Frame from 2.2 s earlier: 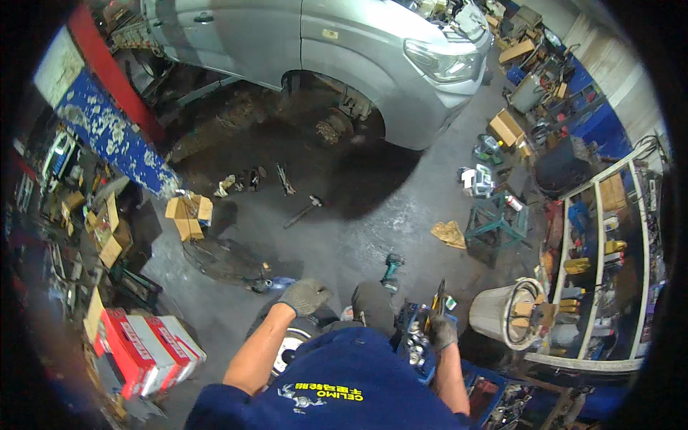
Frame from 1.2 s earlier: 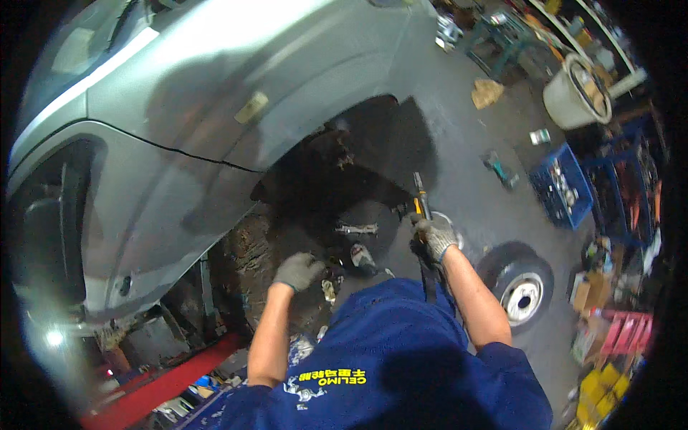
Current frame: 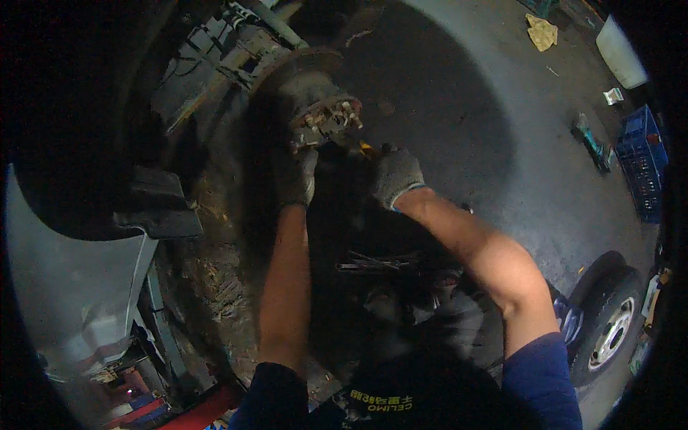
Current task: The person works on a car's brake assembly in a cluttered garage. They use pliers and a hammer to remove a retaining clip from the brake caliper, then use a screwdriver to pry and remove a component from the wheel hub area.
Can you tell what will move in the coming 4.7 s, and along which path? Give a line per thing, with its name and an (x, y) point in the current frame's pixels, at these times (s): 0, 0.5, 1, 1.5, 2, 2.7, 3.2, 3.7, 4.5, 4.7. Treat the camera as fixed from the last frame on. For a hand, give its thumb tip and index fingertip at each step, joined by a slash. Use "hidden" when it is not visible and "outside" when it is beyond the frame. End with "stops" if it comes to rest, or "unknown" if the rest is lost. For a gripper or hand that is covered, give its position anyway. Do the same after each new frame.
yellow-handled pliers: (360, 148) (366, 140) (366, 135) (363, 141) (356, 144) (349, 154) (345, 155) (349, 167) stops
left hand: (313, 147)/(294, 131) (304, 137)/(296, 128) (310, 134)/(297, 132) (310, 138)/(296, 128) (305, 134)/(293, 128) (314, 136)/(295, 132) (317, 140)/(300, 134) (314, 133)/(296, 126) (305, 138)/(285, 129) (307, 138)/(287, 128)
right hand: (372, 171)/(376, 159) (377, 162)/(376, 145) (379, 154)/(382, 144) (366, 166)/(372, 159) (366, 179)/(370, 178) (360, 181)/(356, 181) (345, 164)/(360, 156) (346, 177)/(346, 181) (344, 177)/(341, 182) (346, 176)/(340, 179)

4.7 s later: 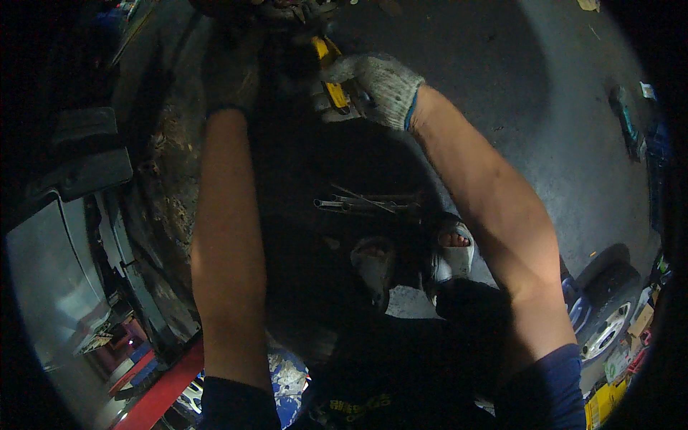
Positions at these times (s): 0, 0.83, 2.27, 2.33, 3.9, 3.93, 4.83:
yellow-handled pliers: (330, 62) (309, 67) (312, 61) (312, 61) (332, 64) (332, 62) (325, 64)
left hand: (263, 22)/(239, 18) (236, 46)/(226, 35) (285, 71)/(294, 53) (283, 73)/(292, 55) (318, 40)/(315, 34) (320, 39)/(316, 30) (310, 26)/(309, 30)
right hand: (323, 75)/(314, 82) (315, 101)/(304, 88) (334, 98)/(326, 96) (335, 97)/(330, 96) (321, 76)/(318, 80) (322, 77)/(318, 81) (332, 80)/(325, 81)

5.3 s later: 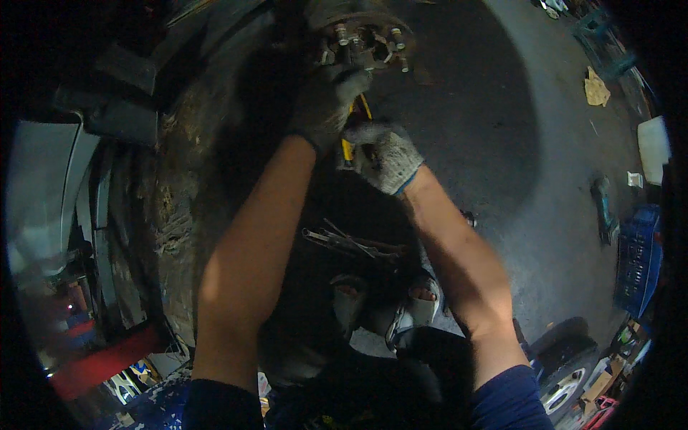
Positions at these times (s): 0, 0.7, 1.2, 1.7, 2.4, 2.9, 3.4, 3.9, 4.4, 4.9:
yellow-handled pliers: (356, 116) (362, 113) (363, 113) (365, 115) (366, 117) (386, 103) (379, 101) (371, 101) (366, 99) (359, 99)
left hand: (367, 77)/(367, 71) (358, 82)/(359, 66) (343, 91)/(340, 77) (343, 98)/(347, 89) (368, 97)/(365, 88) (379, 90)/(378, 82) (371, 92)/(374, 82) (357, 84)/(363, 76) (367, 87)/(363, 78) (356, 78)/(365, 72)
right hand: (349, 131)/(344, 128) (362, 125)/(354, 129) (355, 130)/(348, 131) (356, 124)/(351, 127) (360, 136)/(361, 138) (381, 126)/(385, 104) (378, 116)/(384, 106) (366, 117)/(377, 110) (360, 113)/(363, 104) (350, 117)/(355, 110)

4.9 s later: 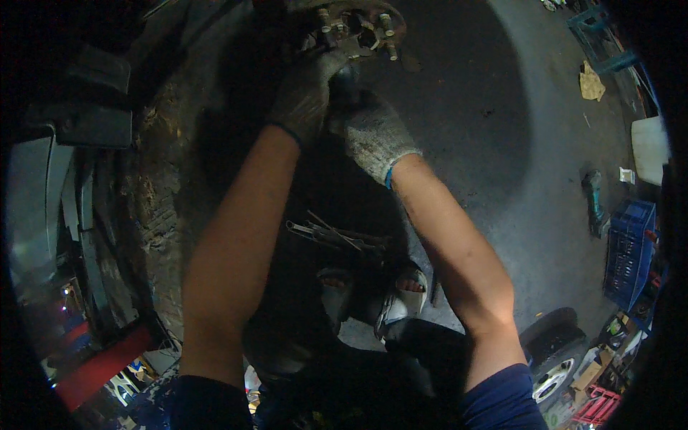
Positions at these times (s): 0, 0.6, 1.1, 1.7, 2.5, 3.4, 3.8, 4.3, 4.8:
yellow-handled pliers: (344, 88) (341, 95) (345, 92) (349, 85) (352, 88) (348, 99) (335, 111) (346, 107) (336, 111)
left hand: (341, 66)/(350, 59) (325, 65)/(330, 53) (321, 69)/(327, 51) (329, 62)/(330, 48) (361, 60)/(364, 56) (365, 54)/(365, 46) (351, 59)/(350, 39) (368, 64)/(364, 49) (360, 67)/(355, 42)
right hand: (333, 109)/(339, 100) (330, 122)/(324, 121) (339, 109)/(342, 104) (340, 109)/(344, 95) (340, 108)/(343, 94) (338, 122)/(333, 123) (329, 144)/(329, 132) (341, 128)/(336, 132) (331, 133)/(327, 139)

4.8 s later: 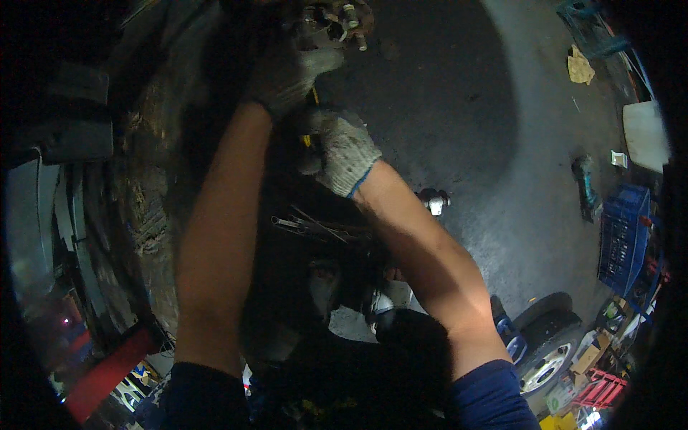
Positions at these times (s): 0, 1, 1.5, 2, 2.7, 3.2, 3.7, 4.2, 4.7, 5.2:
yellow-handled pliers: (307, 105) (320, 96) (320, 97) (318, 88) (325, 92) (321, 93) (313, 95) (323, 104) (320, 99) (323, 96)
left hand: (331, 59)/(325, 34) (348, 50)/(334, 29) (345, 43)/(319, 20) (339, 39)/(323, 19) (342, 39)/(332, 22) (337, 42)/(332, 27) (316, 54)/(319, 39) (324, 70)/(331, 58) (339, 71)/(339, 54) (345, 61)/(341, 43)
right hand: (303, 128)/(300, 134) (322, 122)/(313, 119) (328, 91)/(306, 100) (312, 97)/(296, 103) (338, 87)/(306, 93) (309, 106)/(294, 106) (299, 107)/(294, 102) (328, 145)/(312, 128) (319, 132)/(314, 123) (314, 94)/(306, 101)

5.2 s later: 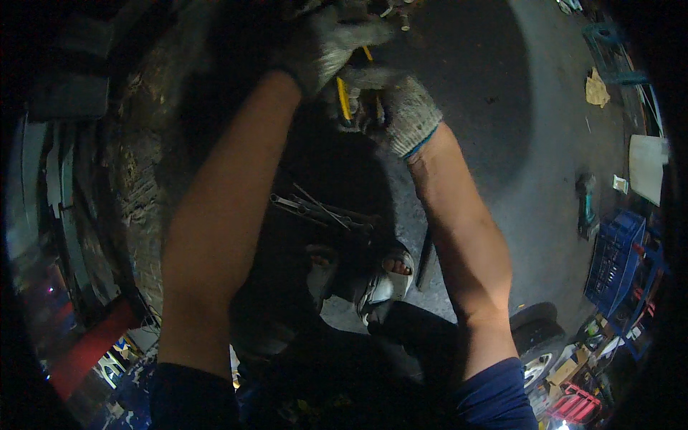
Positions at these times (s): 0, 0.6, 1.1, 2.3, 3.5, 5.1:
yellow-handled pliers: (356, 71) (336, 69) (338, 72) (356, 71) (366, 80) (372, 93)
left hand: (386, 38)/(381, 20) (364, 30)/(362, 10) (376, 37)/(371, 15) (387, 27)/(380, 3) (305, 45)/(302, 36) (337, 62)/(332, 62)
right hand: (350, 67)/(338, 74) (319, 104)/(315, 102) (332, 86)/(321, 83) (357, 73)/(341, 78) (358, 101)/(357, 95) (369, 105)/(362, 104)

